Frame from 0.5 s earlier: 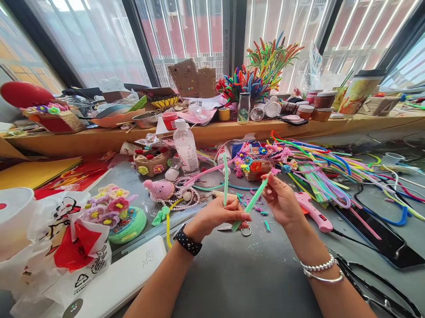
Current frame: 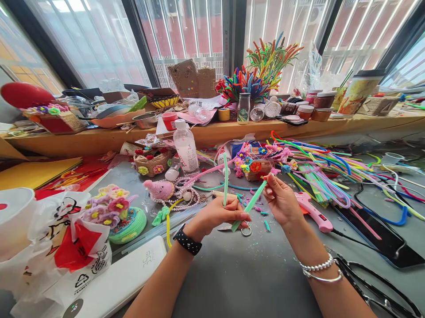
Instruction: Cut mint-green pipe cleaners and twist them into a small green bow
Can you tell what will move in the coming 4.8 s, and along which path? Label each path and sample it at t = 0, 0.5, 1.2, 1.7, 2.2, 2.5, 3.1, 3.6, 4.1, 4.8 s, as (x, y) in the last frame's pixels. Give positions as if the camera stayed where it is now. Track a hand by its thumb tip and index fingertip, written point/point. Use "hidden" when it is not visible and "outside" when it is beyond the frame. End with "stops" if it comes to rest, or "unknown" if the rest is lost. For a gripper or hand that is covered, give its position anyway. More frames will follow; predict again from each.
mint-green pipe cleaners: (239, 201) (222, 184) (218, 183) (223, 179) (220, 177) (218, 177) (209, 174) (189, 170) (211, 172) (220, 174)
large black-handled scissors: (341, 264) (341, 264) (341, 264) (337, 266) (346, 288) hidden hidden (276, 202) (266, 202) hidden
left hand: (252, 217)/(227, 209) (236, 193)/(214, 197) (234, 192)/(214, 196) (237, 193)/(221, 196) (230, 184)/(228, 195) (229, 181)/(225, 195) (217, 176)/(214, 195) (200, 170)/(203, 185) (220, 178)/(224, 177) (223, 181)/(229, 184)
right hand: (269, 176)/(265, 178) (247, 203)/(248, 204) (345, 278)/(334, 261) (367, 301)/(355, 279) (370, 308)/(363, 301) (340, 290)/(329, 288) (289, 242)/(272, 253) (275, 229)/(266, 227) (270, 224)/(263, 225) (297, 231)/(274, 249)

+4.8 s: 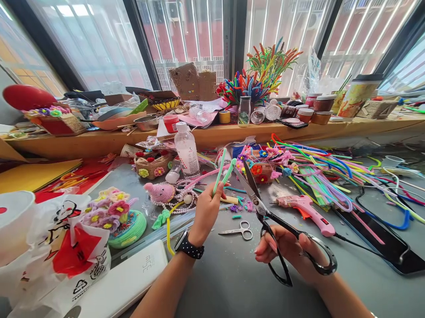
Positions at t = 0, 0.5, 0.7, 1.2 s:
mint-green pipe cleaners: (222, 177) (250, 197) (253, 197) (255, 198)
large black-handled scissors: (267, 215) (275, 205) (276, 204) (279, 207)
left hand: (225, 185)/(231, 187) (235, 206)/(247, 202) (236, 207)/(250, 202) (239, 207)/(252, 205)
right hand: (301, 236)/(276, 254) (307, 222)/(281, 239) (305, 226)/(278, 237) (308, 231)/(282, 239)

